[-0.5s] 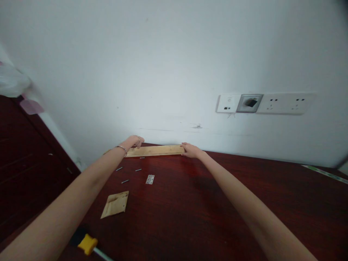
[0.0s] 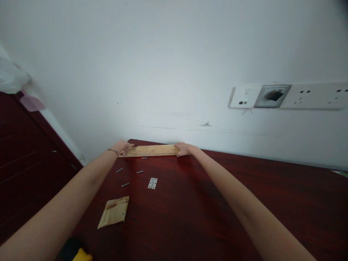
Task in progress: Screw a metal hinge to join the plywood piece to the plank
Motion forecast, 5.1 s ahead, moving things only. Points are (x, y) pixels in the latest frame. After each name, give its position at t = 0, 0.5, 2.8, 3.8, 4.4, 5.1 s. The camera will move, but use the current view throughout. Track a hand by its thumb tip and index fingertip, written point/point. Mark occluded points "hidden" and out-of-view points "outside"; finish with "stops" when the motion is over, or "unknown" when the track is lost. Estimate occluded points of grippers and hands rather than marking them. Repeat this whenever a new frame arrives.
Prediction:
long wooden plank: (150, 151) (155, 150) (246, 231) (253, 239) (254, 238) (256, 241)
left hand: (131, 150)/(134, 144) (124, 157)/(135, 150) (228, 172)/(239, 178) (224, 171)/(239, 179) (226, 172)/(238, 178) (230, 173)/(240, 179)

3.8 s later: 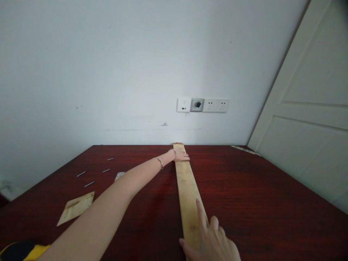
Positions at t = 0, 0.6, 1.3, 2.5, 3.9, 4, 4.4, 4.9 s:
small plywood piece: (77, 207) (77, 207) (77, 207) (77, 207) (81, 207) (83, 203) (119, 175) (167, 166)
left hand: (178, 158)/(188, 162) (180, 158)/(187, 161) (182, 158)/(188, 161) (102, 158)/(106, 158) (64, 227)/(69, 210) (65, 223)/(72, 204) (106, 186)/(111, 171) (160, 177)/(162, 158)
right hand: (190, 235)/(199, 201) (190, 232)/(200, 200) (186, 234)/(199, 200) (142, 196)/(139, 179) (90, 215)/(95, 198) (93, 210)/(96, 195) (127, 182)/(129, 169) (175, 174)/(174, 163)

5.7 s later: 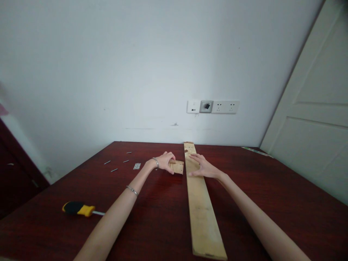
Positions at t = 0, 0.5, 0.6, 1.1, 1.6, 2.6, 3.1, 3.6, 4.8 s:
left hand: (173, 176)/(174, 162) (174, 179)/(173, 167) (175, 179)/(173, 167) (175, 179)/(174, 167) (175, 179)/(174, 167) (176, 179)/(176, 167) (177, 179)/(177, 167) (176, 176)/(176, 157) (135, 171)/(138, 163)

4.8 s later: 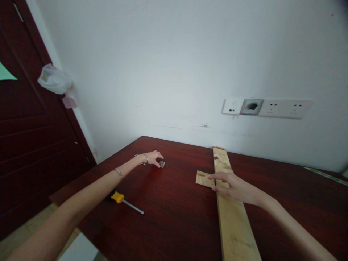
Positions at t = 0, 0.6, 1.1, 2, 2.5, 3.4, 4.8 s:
metal hinge: (162, 164) (162, 164) (162, 164) (202, 132) (213, 136) (212, 142) (216, 140)
left hand: (159, 168)/(163, 160) (160, 168)/(163, 163) (160, 168)/(162, 163) (200, 138)/(201, 129) (209, 142)/(210, 133) (208, 147)/(212, 140) (217, 147)/(220, 140)
right hand: (213, 188)/(207, 179) (216, 188)/(210, 179) (217, 188)/(210, 179) (222, 157)/(217, 153) (219, 141)/(216, 138) (213, 143)/(212, 142) (217, 139)/(218, 137)

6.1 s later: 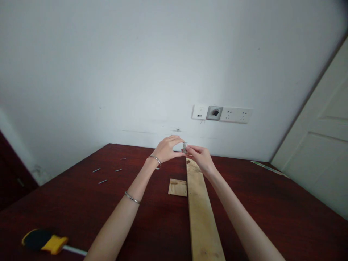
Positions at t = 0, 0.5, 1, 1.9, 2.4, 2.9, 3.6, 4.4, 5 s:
metal hinge: (185, 147) (185, 149) (189, 147) (185, 146) (177, 147) (180, 150) (185, 154) stops
left hand: (184, 154)/(185, 144) (184, 156)/(185, 141) (185, 148)/(187, 150) (185, 144)/(187, 146) (177, 142)/(178, 145) (183, 147)/(184, 149) (185, 148)/(187, 151) (183, 155)/(184, 149) (183, 159)/(186, 149)
right hand: (185, 148)/(184, 147) (186, 148)/(186, 149) (190, 146)/(188, 147) (187, 149)/(183, 146) (194, 144)/(189, 143) (181, 158)/(180, 144) (185, 158)/(182, 149) (186, 160)/(185, 151) (188, 160)/(188, 151)

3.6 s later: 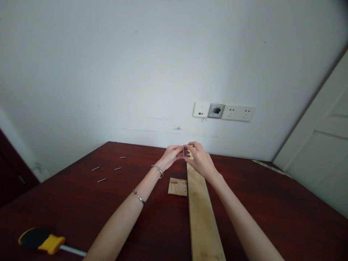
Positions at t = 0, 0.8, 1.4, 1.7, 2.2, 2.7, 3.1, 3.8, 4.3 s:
metal hinge: (185, 152) (184, 153) (186, 152) (188, 152) (190, 156) (190, 167) (190, 178) (189, 188) (188, 188)
left hand: (186, 146)/(187, 150) (183, 153)/(184, 147) (184, 158)/(186, 147) (186, 161)/(190, 148) (191, 169)/(194, 156) (187, 177)/(189, 165) (187, 185)/(189, 175) (187, 196)/(186, 184) (186, 197)/(186, 186)
right hand: (185, 157)/(183, 147) (187, 159)/(186, 150) (188, 158)/(188, 150) (188, 157)/(189, 149) (190, 161)/(190, 153) (191, 175)/(191, 164) (194, 184)/(192, 175) (192, 193)/(189, 184) (191, 196)/(188, 184)

